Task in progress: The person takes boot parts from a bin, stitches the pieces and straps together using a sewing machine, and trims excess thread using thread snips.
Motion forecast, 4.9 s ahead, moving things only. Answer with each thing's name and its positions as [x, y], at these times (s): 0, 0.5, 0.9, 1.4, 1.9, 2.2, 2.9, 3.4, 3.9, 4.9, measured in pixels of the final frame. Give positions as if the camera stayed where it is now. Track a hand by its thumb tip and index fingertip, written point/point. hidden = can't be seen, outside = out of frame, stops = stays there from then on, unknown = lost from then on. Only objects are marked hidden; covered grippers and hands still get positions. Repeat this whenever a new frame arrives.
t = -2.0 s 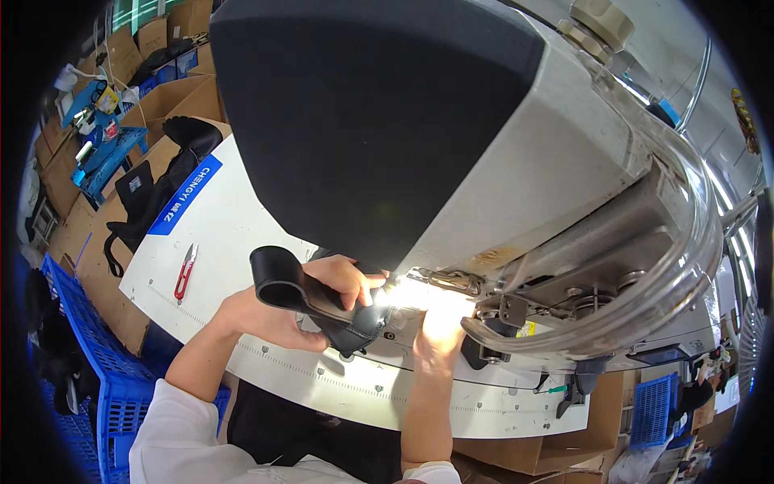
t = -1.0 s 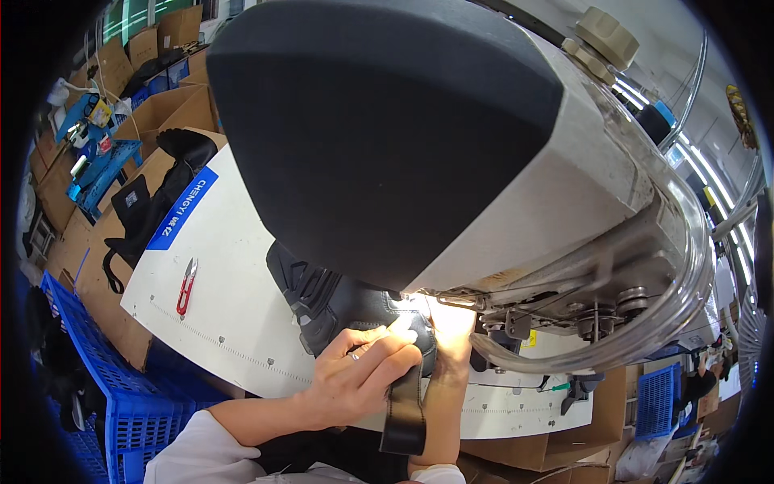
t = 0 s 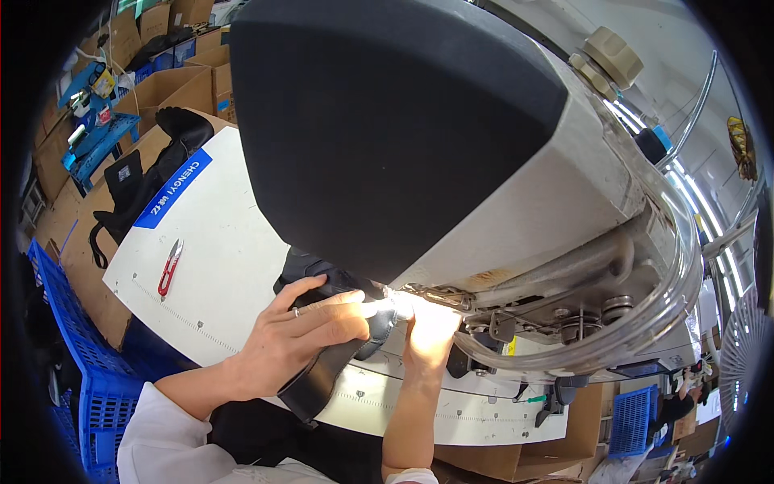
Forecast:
black boot upper with strap: [345, 293] [342, 315] [338, 308] [340, 314] [344, 320] [343, 316] [340, 309] [345, 315] [341, 309] [347, 329]
left hand: [328, 342]/[360, 329] [323, 329]/[343, 305] [315, 318]/[346, 293] [329, 328]/[350, 305] [334, 334]/[353, 310] [340, 331]/[355, 302] [339, 322]/[353, 290] [347, 323]/[354, 293] [351, 320]/[357, 292] [348, 342]/[356, 317]
right hand: [416, 301]/[422, 300] [422, 304]/[423, 310] [423, 307]/[422, 319] [418, 310]/[425, 311] [402, 308]/[406, 302] [404, 308]/[407, 302] [396, 309]/[409, 297] [403, 300]/[417, 289] [401, 305]/[415, 295] [404, 317]/[410, 313]

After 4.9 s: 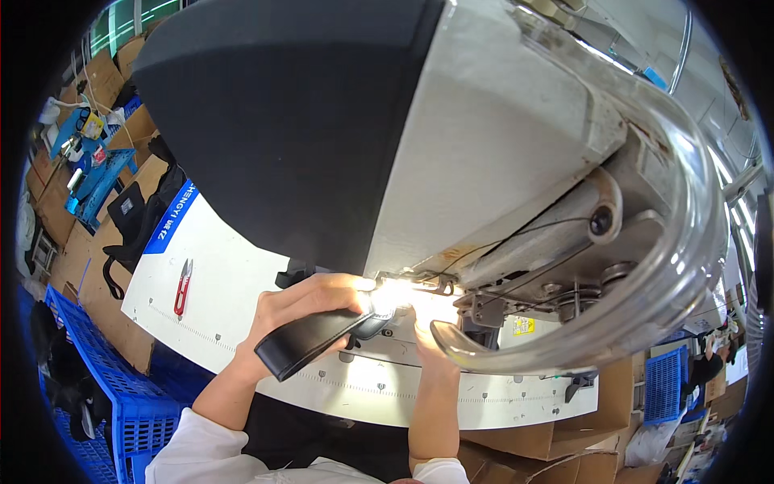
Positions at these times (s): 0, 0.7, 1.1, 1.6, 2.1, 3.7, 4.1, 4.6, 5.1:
black boot upper with strap: [357, 322] [353, 314] [355, 310] [359, 303] [353, 297] [217, 270] [228, 268] [229, 269] [241, 324]
red thread snips: [183, 288] [183, 288] [183, 288] [183, 288] [183, 288] [158, 299] [169, 351] [176, 372] [201, 323]
left hand: [352, 335]/[356, 309] [349, 330]/[352, 302] [343, 329]/[351, 295] [345, 325]/[355, 284] [351, 316]/[359, 282] [163, 315]/[164, 293] [185, 351]/[182, 328] [188, 373]/[183, 351] [226, 334]/[217, 306]

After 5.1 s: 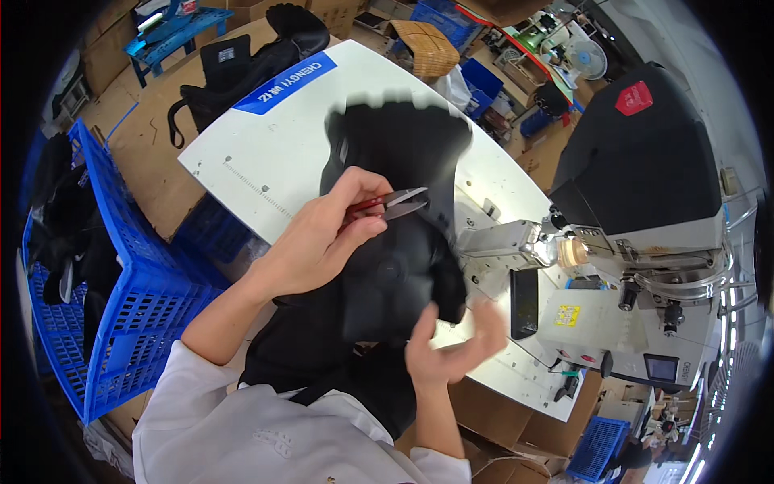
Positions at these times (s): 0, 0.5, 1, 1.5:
black boot upper with strap: [397, 224] [392, 215] [395, 220] [372, 237]
red thread snips: [381, 206] [442, 282] [473, 287] [435, 317]
left hand: [384, 227]/[391, 195] [434, 288]/[452, 262] [440, 288]/[461, 264] [403, 301]/[432, 281]
right hand: [444, 309]/[470, 305] [464, 309]/[460, 298] [472, 314]/[491, 313] [463, 328]/[483, 346]

